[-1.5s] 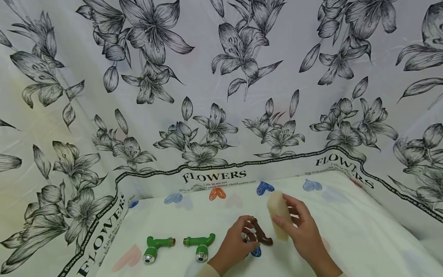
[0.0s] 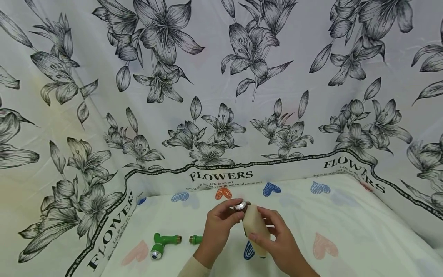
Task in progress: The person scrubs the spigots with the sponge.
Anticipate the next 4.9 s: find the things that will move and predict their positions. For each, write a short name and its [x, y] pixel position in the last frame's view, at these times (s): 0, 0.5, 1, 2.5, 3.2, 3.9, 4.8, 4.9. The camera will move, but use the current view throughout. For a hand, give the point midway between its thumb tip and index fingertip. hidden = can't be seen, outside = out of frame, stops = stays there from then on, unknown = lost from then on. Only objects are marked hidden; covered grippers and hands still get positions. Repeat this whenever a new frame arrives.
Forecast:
brown spigot: [242, 208] [246, 222] [244, 222] [245, 222] [240, 215] [243, 222] [238, 214] [239, 214]

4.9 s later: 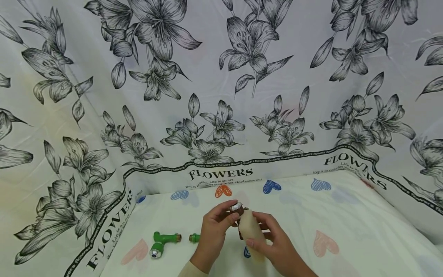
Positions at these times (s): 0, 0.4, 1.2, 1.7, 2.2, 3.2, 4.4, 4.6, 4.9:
beige sponge: [251, 232] [253, 232] [256, 230] [253, 233] [251, 233] [266, 221] [258, 228] [260, 227] [265, 222]
brown spigot: [238, 213] [239, 214] [241, 222] [239, 219] [234, 215] [245, 219] [242, 217] [242, 217] [245, 219]
right hand: [244, 224] [245, 224] [248, 221] [246, 224] [244, 226] [259, 211] [252, 218] [253, 216] [258, 213]

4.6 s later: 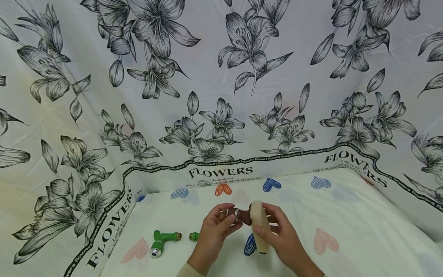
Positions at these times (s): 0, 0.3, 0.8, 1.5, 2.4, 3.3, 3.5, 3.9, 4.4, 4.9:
left hand: [230, 211] [232, 213] [230, 211] [229, 210] [232, 213] [229, 213] [233, 217] [244, 225] stops

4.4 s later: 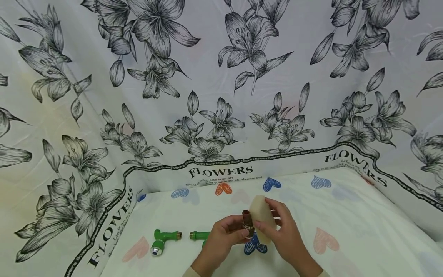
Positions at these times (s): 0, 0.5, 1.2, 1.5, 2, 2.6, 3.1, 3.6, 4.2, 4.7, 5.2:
beige sponge: [262, 219] [258, 222] [255, 223] [261, 220] [265, 219] [251, 227] [260, 221] [262, 221] [254, 225] [250, 231] [259, 230]
brown spigot: [248, 222] [245, 220] [242, 217] [246, 221] [247, 221] [240, 215] [245, 220] [246, 220] [239, 211] [239, 207] [245, 211]
left hand: [244, 226] [243, 223] [243, 225] [244, 228] [245, 229] [240, 226] [243, 229] [244, 228] [238, 220] [237, 217] [241, 221]
right hand: [256, 208] [252, 211] [248, 214] [253, 210] [258, 209] [244, 219] [253, 211] [254, 210] [245, 218] [243, 222] [251, 216]

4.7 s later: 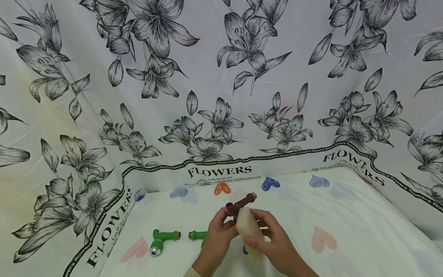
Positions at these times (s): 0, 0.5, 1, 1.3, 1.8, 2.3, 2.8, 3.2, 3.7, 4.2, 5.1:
beige sponge: [249, 230] [258, 229] [252, 230] [249, 231] [255, 231] [253, 230] [249, 233] [256, 227] [249, 231] [246, 234] [254, 232]
brown spigot: [238, 207] [245, 211] [241, 207] [239, 207] [243, 209] [242, 207] [239, 208] [242, 215] [235, 210] [231, 210] [238, 210]
right hand: [242, 222] [250, 215] [245, 221] [242, 223] [247, 215] [245, 218] [242, 222] [248, 215] [243, 222] [239, 226] [246, 220]

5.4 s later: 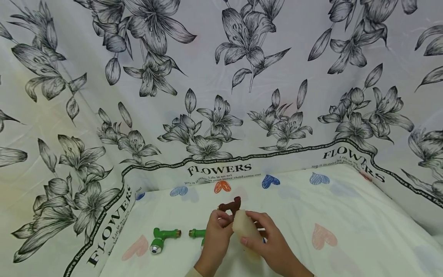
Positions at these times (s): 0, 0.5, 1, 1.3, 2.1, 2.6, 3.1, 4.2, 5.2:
beige sponge: [246, 232] [246, 226] [253, 220] [250, 223] [255, 217] [244, 226] [249, 222] [240, 228] [260, 224]
brown spigot: [231, 207] [227, 210] [231, 213] [229, 211] [232, 211] [225, 208] [227, 210] [200, 211] [187, 253]
left hand: [230, 220] [229, 210] [229, 211] [228, 210] [229, 210] [226, 209] [227, 210] [196, 210] [183, 266]
right hand: [239, 224] [238, 221] [247, 211] [243, 214] [248, 208] [238, 222] [242, 216] [232, 226] [251, 218]

